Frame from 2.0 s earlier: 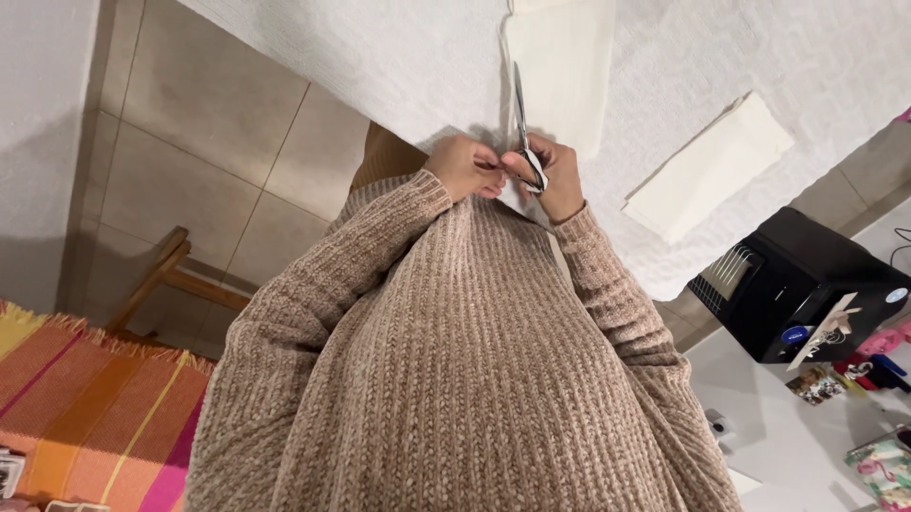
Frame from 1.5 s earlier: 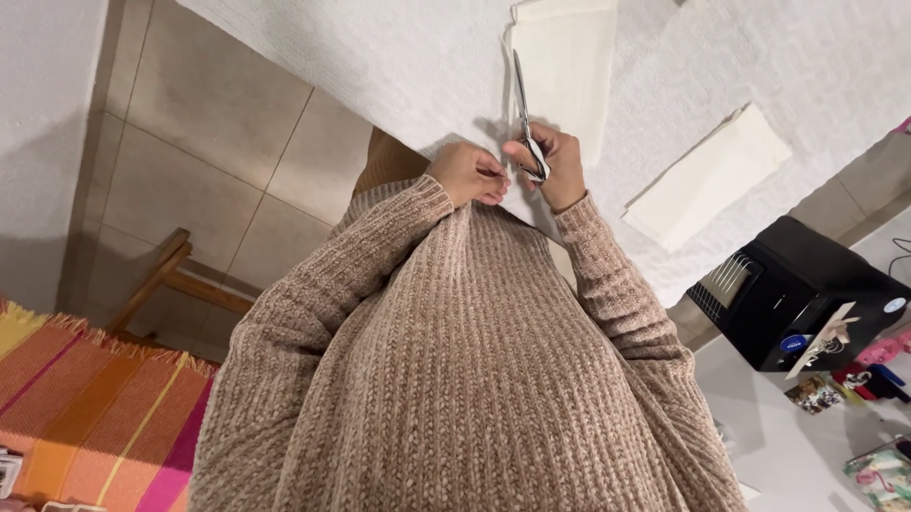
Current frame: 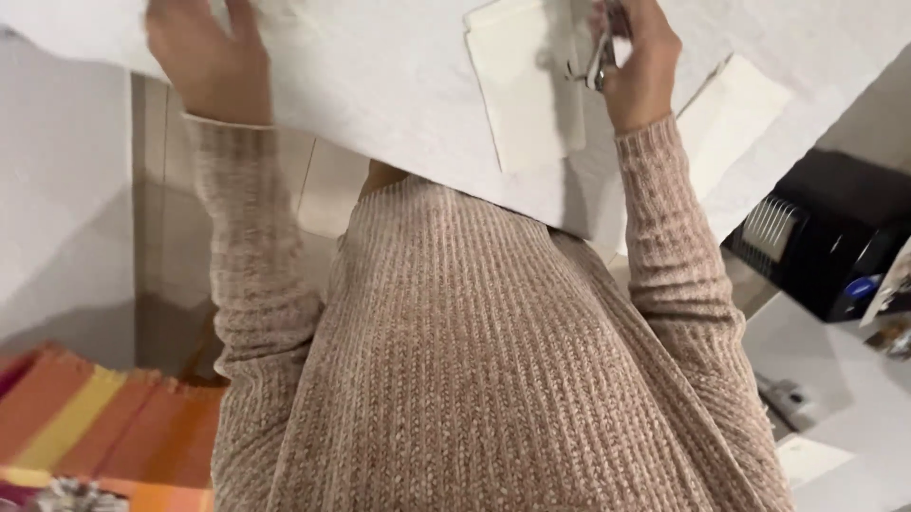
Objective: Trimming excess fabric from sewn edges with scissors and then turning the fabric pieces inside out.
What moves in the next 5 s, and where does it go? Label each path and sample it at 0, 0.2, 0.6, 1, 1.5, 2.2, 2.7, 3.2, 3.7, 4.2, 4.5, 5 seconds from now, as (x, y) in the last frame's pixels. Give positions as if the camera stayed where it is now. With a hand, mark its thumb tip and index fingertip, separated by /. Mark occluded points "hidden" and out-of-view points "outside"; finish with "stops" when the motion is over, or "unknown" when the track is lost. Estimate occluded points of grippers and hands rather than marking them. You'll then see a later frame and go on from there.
metal scissors: (609, 21) (632, 70) (582, 101) (630, 84) (656, 130) (628, 160) (691, 72) (497, 204) (494, 189) (491, 190) (492, 185) (494, 173)
cream fabric pouch: (524, 82) (524, 82) (549, 59) (578, 32) (580, 114) (672, 139) (584, 78) (570, 83) (583, 87) (578, 86) (579, 89) (584, 91)
right hand: (598, 14)/outside (612, 71)/(615, 66) (563, 106)/(562, 110) (586, 75)/(609, 75) (623, 125)/(634, 118) (580, 162)/(602, 145) (656, 46)/(690, 36) (487, 234)/(492, 230) (463, 211)/(468, 206) (469, 214)/(478, 215) (463, 201)/(472, 203) (473, 196)/(481, 198)

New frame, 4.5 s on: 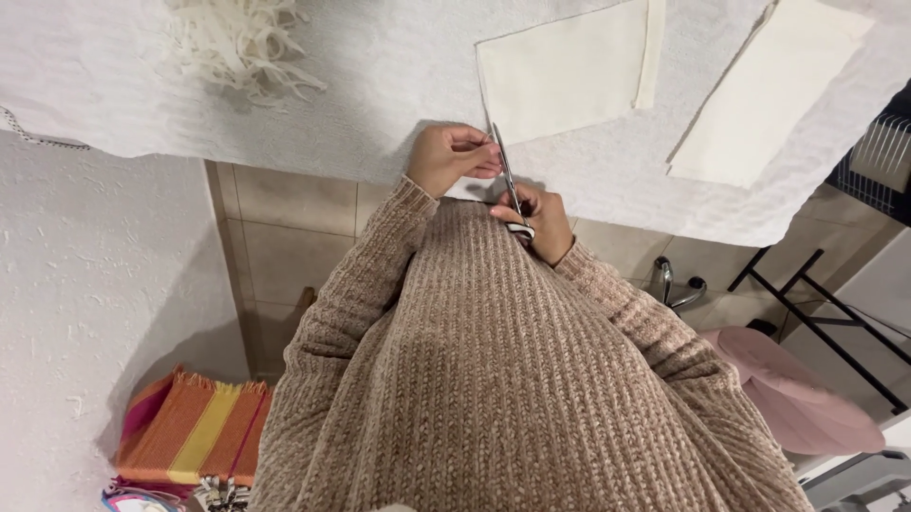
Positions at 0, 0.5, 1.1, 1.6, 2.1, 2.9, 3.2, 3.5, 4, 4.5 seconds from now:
metal scissors: (508, 179) (510, 167) (511, 151) (511, 139) (514, 129) (517, 100) (518, 99) (510, 99) (426, 146) (411, 144)
cream fabric pouch: (567, 71) (572, 73) (570, 76) (572, 76) (575, 81) (582, 87) (585, 89) (577, 90) (577, 90) (530, 73)
short thin cream fabric strip: hidden (489, 97) (491, 103) (492, 104) (495, 107) (497, 106) (484, 93) (443, 98) hidden hidden
left hand: (492, 147)/(491, 144) (492, 149)/(492, 144) (494, 157)/(494, 150) (497, 160)/(493, 152) (498, 159)/(493, 152) (495, 171)/(496, 160) (475, 151)/(474, 141) (443, 138)/(439, 130) (327, 9)/outside (464, 35)/(458, 24)
right hand: (478, 200)/(490, 200) (490, 193)/(500, 194) (488, 177)/(498, 181) (489, 168)/(499, 172) (490, 155)/(502, 162) (495, 130)/(508, 140) (495, 131)/(508, 136) (485, 131)/(499, 138) (446, 169)/(435, 140) (545, 61)/outside

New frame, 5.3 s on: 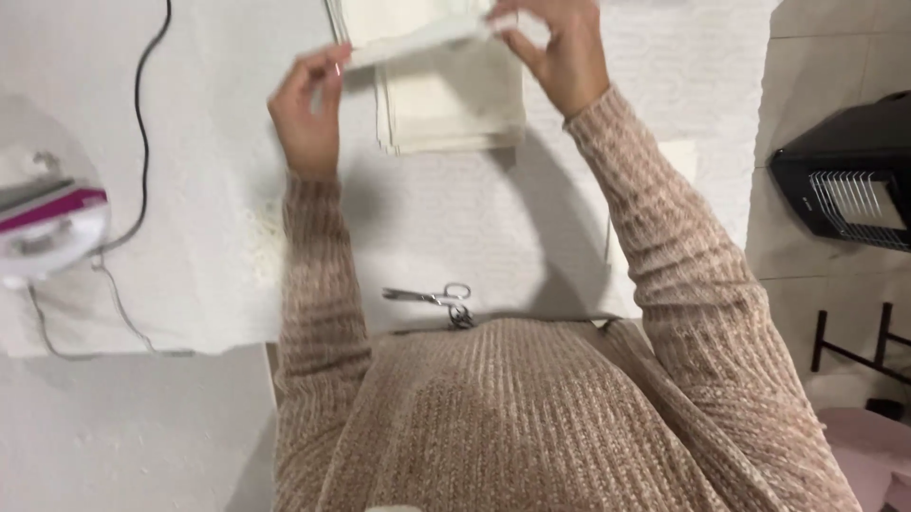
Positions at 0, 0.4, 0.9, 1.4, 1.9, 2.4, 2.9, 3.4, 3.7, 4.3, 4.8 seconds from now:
cream fabric pouch: (420, 40) (450, 46) hidden hidden hidden hidden hidden hidden hidden hidden hidden
cream fabric pouch: (666, 178) (666, 178) (666, 178) (666, 178) (666, 178) (666, 178) (666, 178) (666, 178) (666, 178) (651, 216) (665, 228)
stack of cream fabric pouches: (450, 100) (450, 100) (465, 99) (456, 101) (459, 89) (459, 79) (467, 92) (439, 86) (415, 79) (406, 90) (406, 90)
left hand: (343, 65)/(346, 53) (421, 120)/(439, 92) (507, 107)/(493, 63) (487, 112)/(487, 108) (431, 86)/(441, 95) (413, 116)/(422, 94) (418, 112)/(377, 80) (417, 93)/(362, 71) (475, 91)/(462, 43) (654, 170)/(659, 147) (661, 165)/(672, 160)

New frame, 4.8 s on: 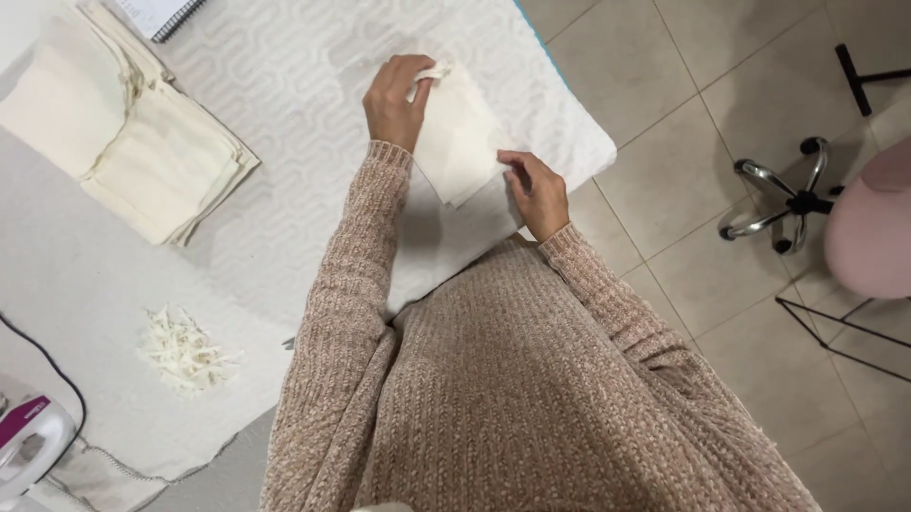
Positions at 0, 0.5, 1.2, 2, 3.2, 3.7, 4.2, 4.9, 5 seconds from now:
metal scissors: (289, 344) (289, 344) (289, 344) (289, 344) (331, 318) (391, 323) (385, 309) (381, 304) (380, 303)
cream fabric pouch: (458, 135) (460, 135) (311, 208) (292, 264) (335, 249) (343, 269) (330, 261) (343, 253) (345, 253)
left hand: (429, 67)/(428, 57) (436, 81)/(436, 87) (228, 223)/(211, 216) (351, 292)/(332, 276) (274, 246)/(285, 225) (281, 277)/(299, 252) (336, 290)/(336, 287) (349, 289)/(349, 290) (349, 289)/(349, 290)
right hand: (506, 173)/(503, 153) (507, 177)/(506, 155) (384, 125)/(393, 130) (225, 232)/(216, 234) (334, 357)/(330, 337) (398, 331)/(393, 324) (411, 334)/(380, 320) (376, 336)/(380, 323) (374, 335)/(379, 322)

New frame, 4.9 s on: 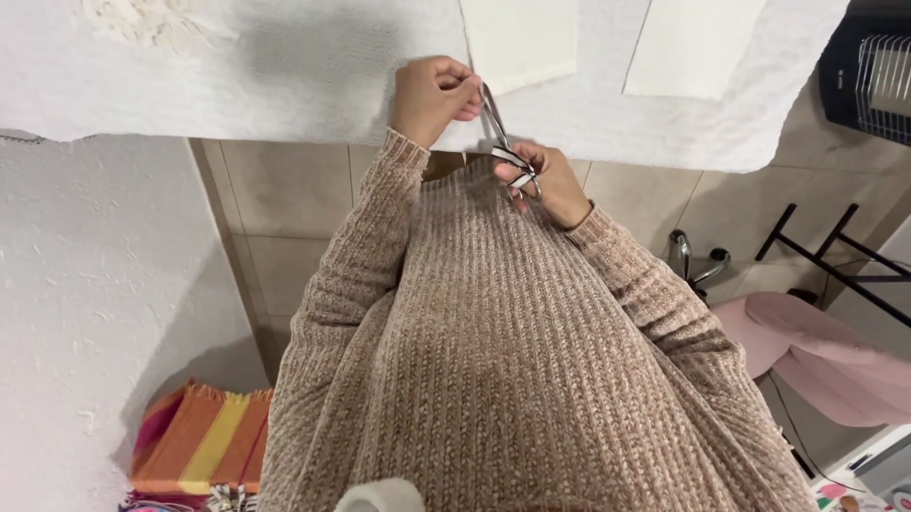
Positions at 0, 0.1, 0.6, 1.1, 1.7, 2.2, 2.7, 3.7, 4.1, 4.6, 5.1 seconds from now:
metal scissors: (501, 135) (501, 132) (498, 120) (499, 113) (500, 109) (501, 94) (499, 70) (492, 41) (490, 20) outside (533, 2)
cream fabric pouch: (521, 38) (523, 40) (529, 39) (529, 38) (533, 35) (535, 30) (537, 24) (544, 18) (547, 19) (556, 24) (555, 19)
long thin cream fabric strip: hidden hidden hidden hidden hidden (486, 54) (487, 53) (490, 45) (490, 43) (493, 55) (481, 13)
left hand: (478, 84)/(475, 84) (480, 84)/(476, 85) (486, 91)/(485, 90) (487, 99)/(488, 96) (488, 105)/(487, 101) (489, 109)/(491, 104) (492, 113)/(488, 106) (492, 132)/(495, 123) (496, 136)/(499, 129) (499, 143)/(502, 135) (437, 106)/(438, 93)
right hand: (499, 170)/(490, 155) (495, 167)/(490, 153) (484, 160)/(496, 163) (486, 149)/(492, 152) (487, 139)/(491, 146) (480, 127)/(496, 136) (480, 105)/(500, 120) (478, 78)/(500, 94) (478, 63)/(501, 80) (481, 47)/(498, 65) (510, 49)/(530, 44)

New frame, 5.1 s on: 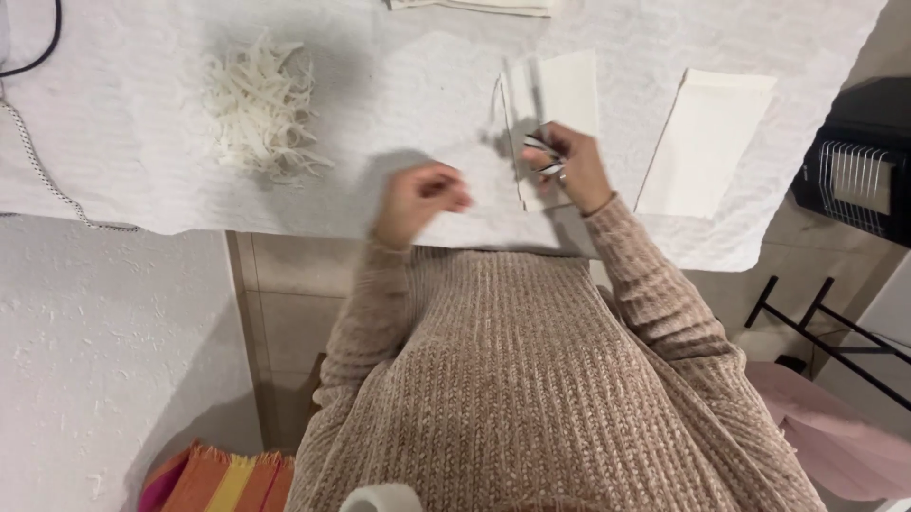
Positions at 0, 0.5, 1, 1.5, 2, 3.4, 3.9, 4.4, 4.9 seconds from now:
metal scissors: (538, 121) (656, 90) (687, 65) (687, 65) (621, 72) (493, 211) (491, 204) (485, 195) (480, 193)
cream fabric pouch: (555, 125) (555, 125) (564, 122) (545, 125) (514, 110) (523, 114) (527, 111) (531, 113) (535, 116)
long thin cream fabric strip: (495, 121) (354, 122) stops
left hand: (459, 188)/(460, 178) (430, 85)/(411, 53) (560, 63)/(545, 40) (483, 141)/(477, 121) (467, 176)/(470, 178) (475, 178)/(474, 177) (478, 182)/(479, 179) (483, 190)/(484, 184) (484, 192)/(484, 186)
right hand: (518, 145)/(533, 142) (626, 126)/(639, 99) (579, 168)/(595, 158) (609, 79)/(631, 56) (640, 62)/(646, 63) (487, 236)/(509, 239) (487, 229)/(504, 231) (481, 219)/(506, 228) (476, 212)/(506, 225)

